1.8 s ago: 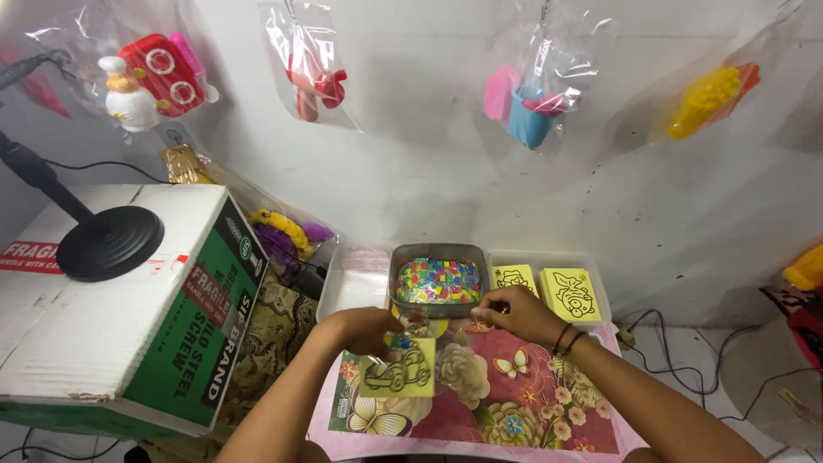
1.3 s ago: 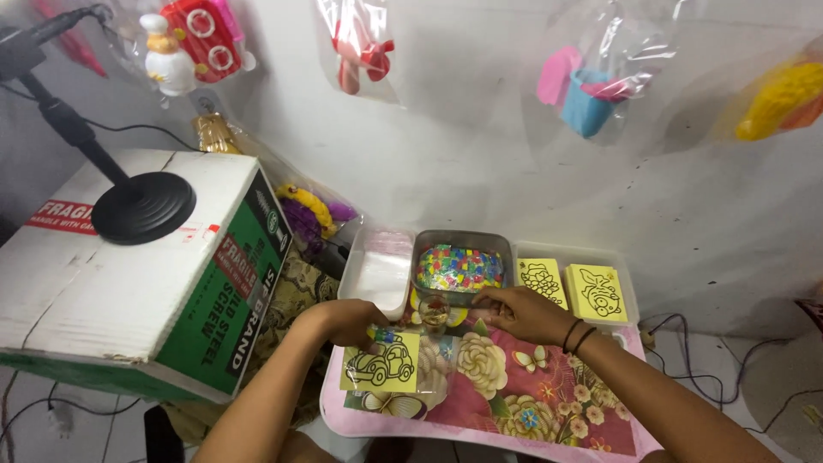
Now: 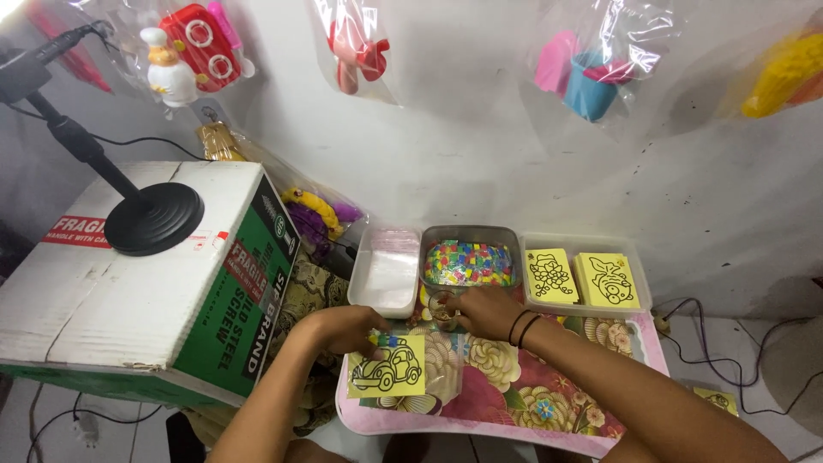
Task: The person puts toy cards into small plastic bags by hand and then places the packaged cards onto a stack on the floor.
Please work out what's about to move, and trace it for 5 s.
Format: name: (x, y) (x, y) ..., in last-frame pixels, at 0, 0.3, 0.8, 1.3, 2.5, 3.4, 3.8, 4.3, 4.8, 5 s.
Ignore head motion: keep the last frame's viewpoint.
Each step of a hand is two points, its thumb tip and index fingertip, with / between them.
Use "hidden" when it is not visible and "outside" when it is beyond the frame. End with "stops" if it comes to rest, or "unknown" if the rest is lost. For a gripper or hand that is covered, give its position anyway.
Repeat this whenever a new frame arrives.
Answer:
yellow car picture card in a clear plastic bag: (387, 367) (387, 368) (394, 367) (415, 361) (421, 357) stops
left hand: (384, 359)/(393, 338) (382, 356)/(391, 337) (390, 357)/(398, 337) (413, 355)/(424, 335) (417, 351)/(432, 331) stops
right hand: (457, 318)/(453, 318) (459, 307)/(456, 307) (503, 327)/(499, 322) (519, 333)/(518, 328) (540, 342)/(537, 338) (530, 343)/(528, 336) (527, 344)/(526, 338) (537, 344)/(538, 341) (534, 347)/(536, 341) (529, 345)/(527, 335)

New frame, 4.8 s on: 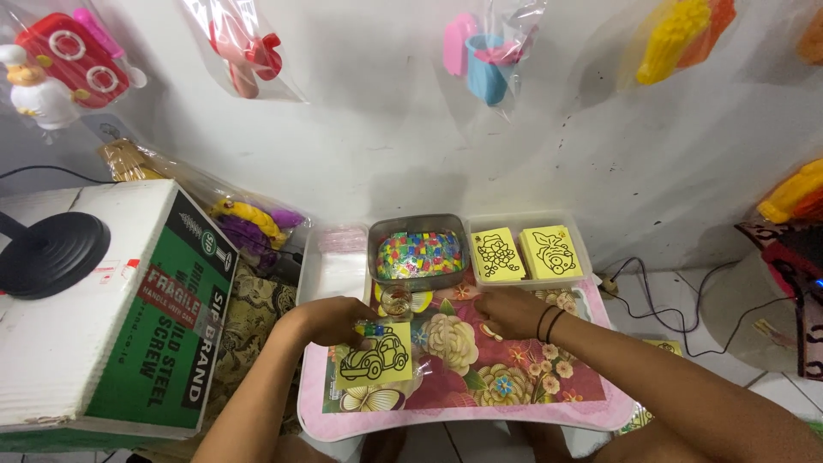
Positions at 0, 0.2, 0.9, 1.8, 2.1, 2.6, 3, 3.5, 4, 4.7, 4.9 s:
yellow car picture card in a clear plastic bag: (374, 355) (375, 355) (391, 327) (435, 315) (435, 314) (433, 313) (432, 313) (435, 314) (437, 305) (441, 260) (456, 266)
left hand: (371, 349)/(382, 326) (371, 349)/(382, 327) (381, 320)/(391, 301) (420, 306)/(428, 304) (427, 313)/(436, 303) (432, 328)/(437, 301) (427, 331)/(434, 302) (430, 332)/(439, 303) (432, 319)/(436, 294) (450, 275)/(435, 255) (436, 262)/(428, 248)
right hand: (489, 326)/(490, 320) (483, 325)/(481, 316) (475, 293)/(470, 289) (474, 296)/(469, 291) (465, 305)/(463, 299) (456, 307)/(446, 304) (462, 299)/(459, 291) (457, 309)/(457, 300) (469, 262)/(460, 268) (478, 248)/(497, 189) (485, 248)/(503, 184)

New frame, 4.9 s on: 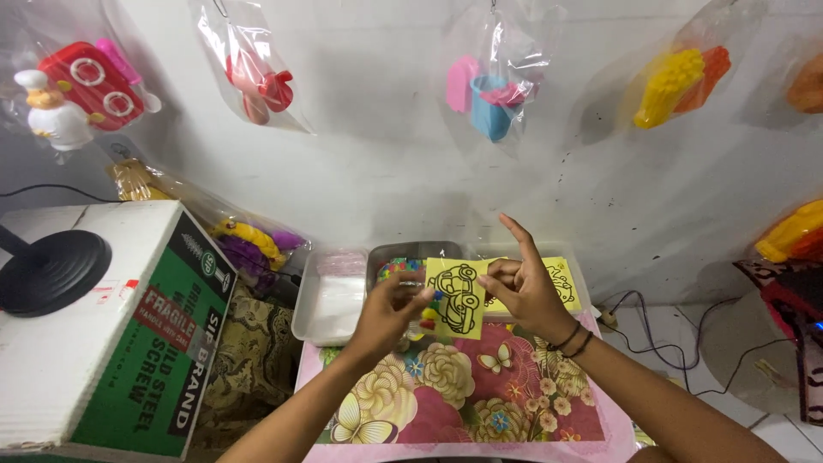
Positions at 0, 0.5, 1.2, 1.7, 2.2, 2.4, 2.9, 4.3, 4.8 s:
yellow car picture card in a clear plastic bag: (454, 297) (458, 315) (456, 310) (456, 304) (469, 314) (470, 316) (467, 319) (460, 348) (451, 357)
left hand: (434, 293)/(427, 277) (421, 282)/(406, 255) (414, 285)/(421, 278) (415, 279)/(418, 282) (419, 277)/(423, 292) (428, 288)/(430, 276) (417, 299)/(432, 279) (439, 326)/(451, 306) (430, 338)/(432, 331)
right hand: (483, 280)/(502, 217) (484, 295)/(488, 235) (483, 290)/(471, 269) (484, 288)/(483, 284) (487, 284)/(489, 288) (487, 283)/(491, 288) (482, 285)/(485, 290) (468, 312)/(471, 315) (465, 331)/(470, 333)

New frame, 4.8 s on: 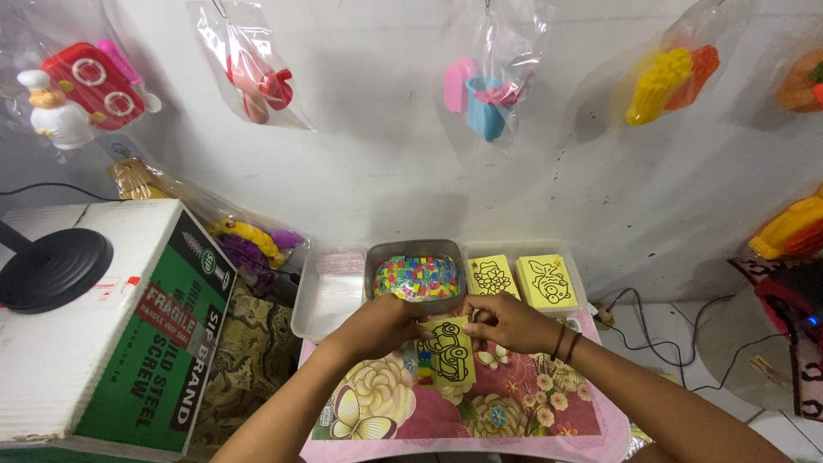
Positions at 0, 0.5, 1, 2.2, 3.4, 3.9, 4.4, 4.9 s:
yellow car picture card in a clear plastic bag: (447, 352) (445, 358) (445, 364) (440, 344) (454, 357) (454, 361) (470, 351) (455, 355)
left hand: (427, 333)/(429, 327) (423, 341)/(419, 339) (418, 345)/(418, 345) (406, 354)/(398, 340) (423, 349)/(433, 343) (420, 353)/(424, 361) (425, 347)/(423, 338) (433, 338)/(441, 330)
right hand: (462, 327)/(467, 329) (463, 333)/(466, 338) (469, 338)/(454, 332) (466, 325)/(458, 321) (462, 329)/(456, 327) (464, 339)/(467, 342) (482, 327)/(485, 330) (465, 332)/(472, 334)

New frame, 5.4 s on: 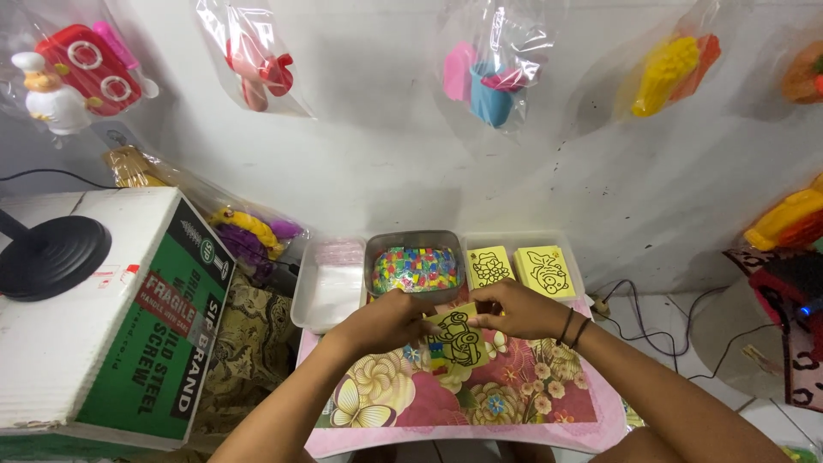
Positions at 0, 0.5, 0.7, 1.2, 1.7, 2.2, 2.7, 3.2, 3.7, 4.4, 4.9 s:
yellow car picture card in a clear plastic bag: (455, 338) (461, 331) (461, 332) (452, 329) (451, 327) (469, 320) (474, 322) (479, 320) (473, 326) (459, 313) (457, 309)
left hand: (432, 327)/(441, 323) (426, 321)/(428, 326) (427, 323)/(423, 326) (424, 319)/(422, 320) (423, 321)/(423, 320) (418, 318)/(414, 326) (442, 324)/(456, 290) (427, 309)/(441, 292) (431, 315)/(431, 317) (433, 316)/(443, 285) (427, 309)/(440, 283)
right hand: (472, 317)/(473, 318) (477, 309)/(479, 316) (479, 308)/(481, 318) (479, 301)/(473, 315) (470, 310)/(469, 310) (489, 298)/(476, 294) (488, 293)/(489, 302) (501, 293)/(502, 303) (489, 296)/(496, 308) (478, 286)/(482, 297) (479, 294)/(473, 248)

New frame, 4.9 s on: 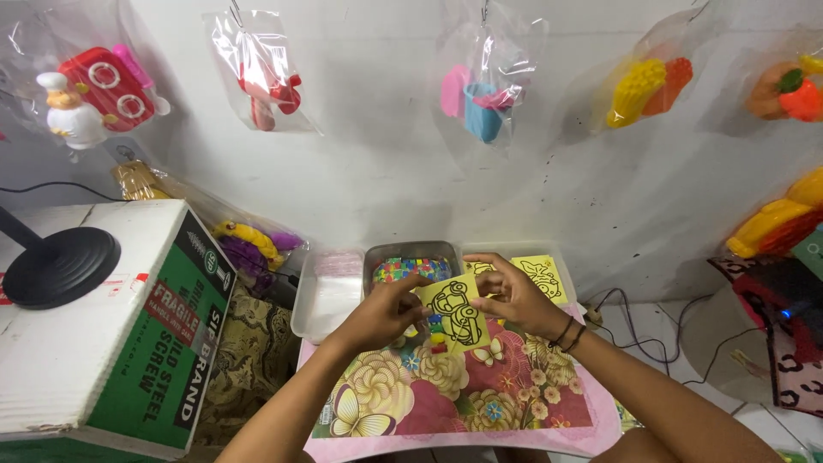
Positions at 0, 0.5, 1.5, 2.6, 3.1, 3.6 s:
yellow car picture card in a clear plastic bag: (454, 314) (465, 314) (498, 299) (663, 331) (778, 424) outside
left hand: (425, 314)/(436, 289) (433, 316)/(446, 290) (398, 325)/(411, 306) (392, 335)/(403, 331) (376, 336)/(379, 340) (355, 341)/(359, 339)
right hand: (474, 300)/(468, 256) (482, 302)/(476, 254) (517, 284)/(509, 247) (689, 314)/(685, 283) (810, 416)/(808, 397) outside

